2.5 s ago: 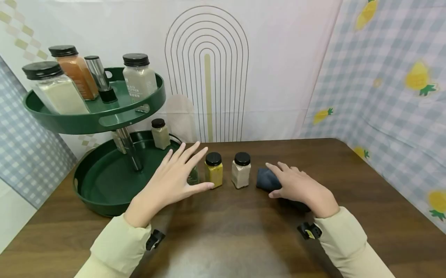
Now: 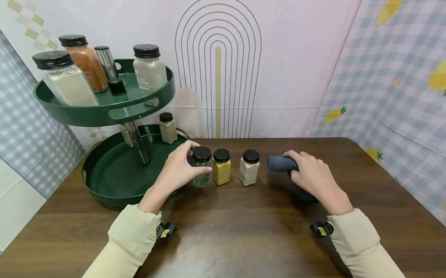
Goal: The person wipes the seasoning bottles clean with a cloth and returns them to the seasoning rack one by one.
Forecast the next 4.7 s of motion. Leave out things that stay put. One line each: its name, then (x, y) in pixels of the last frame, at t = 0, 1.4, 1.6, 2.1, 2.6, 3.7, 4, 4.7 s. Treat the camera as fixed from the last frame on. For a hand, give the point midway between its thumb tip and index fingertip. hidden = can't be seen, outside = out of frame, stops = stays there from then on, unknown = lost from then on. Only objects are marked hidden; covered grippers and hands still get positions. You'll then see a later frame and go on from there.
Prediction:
green herb jar with black lid: (201, 168) (234, 202) (235, 202) (237, 200) (239, 201) (239, 201) (239, 201) (232, 204)
dark blue-gray cloth: (283, 165) (254, 186) (254, 187) (263, 182) (259, 176) (264, 182) (269, 175) (250, 191)
left hand: (208, 159) (248, 195) (250, 194) (249, 199) (250, 196) (249, 200) (249, 201) (250, 196)
right hand: (291, 161) (261, 184) (261, 186) (272, 180) (266, 175) (272, 180) (276, 173) (258, 190)

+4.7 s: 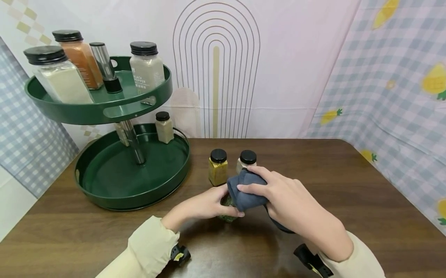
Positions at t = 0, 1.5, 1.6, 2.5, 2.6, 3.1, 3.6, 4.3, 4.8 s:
dark blue-gray cloth: (247, 192) (257, 182) (248, 193) (267, 198) (271, 198) (242, 192) (248, 201) (263, 204) (258, 179)
right hand: (256, 191) (266, 183) (258, 190) (276, 198) (279, 196) (253, 191) (258, 205) (271, 205) (268, 183)

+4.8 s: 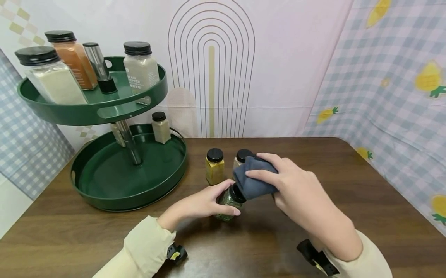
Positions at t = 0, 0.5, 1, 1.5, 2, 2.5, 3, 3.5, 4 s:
dark blue-gray cloth: (254, 178) (240, 186) (258, 185) (253, 178) (250, 189) (267, 192) (245, 189) (253, 189) (271, 191)
right hand: (263, 182) (250, 185) (266, 183) (263, 175) (263, 192) (274, 185) (258, 189) (266, 189) (279, 186)

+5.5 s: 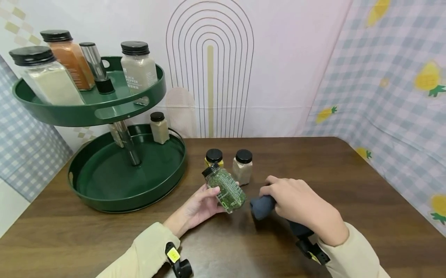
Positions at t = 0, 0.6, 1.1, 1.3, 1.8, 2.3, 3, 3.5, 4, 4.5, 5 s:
green herb jar with black lid: (225, 188) (227, 198) (226, 191) (227, 192) (229, 192) (232, 194) (230, 191) (232, 193) (230, 196) (228, 189) (233, 193)
dark blue-gray cloth: (263, 207) (236, 183) (244, 195) (249, 200) (264, 210) (244, 173) (258, 198) (246, 174) (238, 180) (255, 198) (252, 175)
right hand: (271, 197) (241, 183) (251, 193) (255, 198) (269, 201) (251, 172) (268, 193) (253, 173) (244, 182) (265, 197) (259, 175)

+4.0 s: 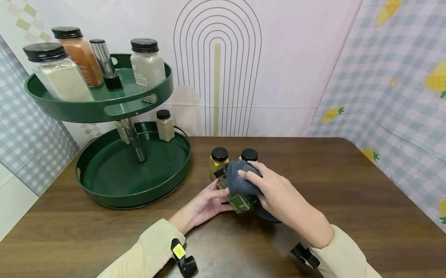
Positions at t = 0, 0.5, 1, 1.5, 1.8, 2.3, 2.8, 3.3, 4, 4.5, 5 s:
dark blue-gray cloth: (243, 179) (260, 197) (258, 174) (249, 195) (254, 206) (271, 219) (249, 188) (263, 209) (254, 180) (259, 189) (261, 221)
left hand: (233, 180) (234, 181) (236, 183) (236, 183) (235, 181) (233, 179) (237, 185) stops
right hand: (250, 181) (271, 196) (265, 175) (255, 194) (261, 205) (275, 214) (257, 189) (271, 208) (262, 178) (266, 187) (271, 212)

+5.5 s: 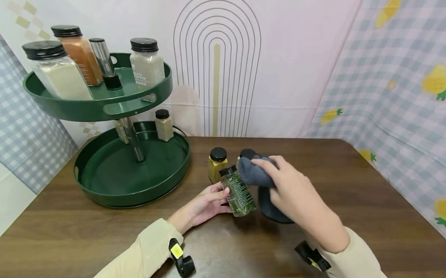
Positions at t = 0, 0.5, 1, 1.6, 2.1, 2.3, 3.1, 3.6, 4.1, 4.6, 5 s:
dark blue-gray cloth: (257, 175) (247, 191) (257, 214) (273, 187) (251, 192) (256, 198) (253, 183) (255, 192) (263, 220) (245, 182) (247, 192)
right hand: (264, 173) (254, 190) (265, 210) (278, 183) (258, 191) (264, 201) (262, 178) (263, 189) (274, 213) (253, 178) (254, 190)

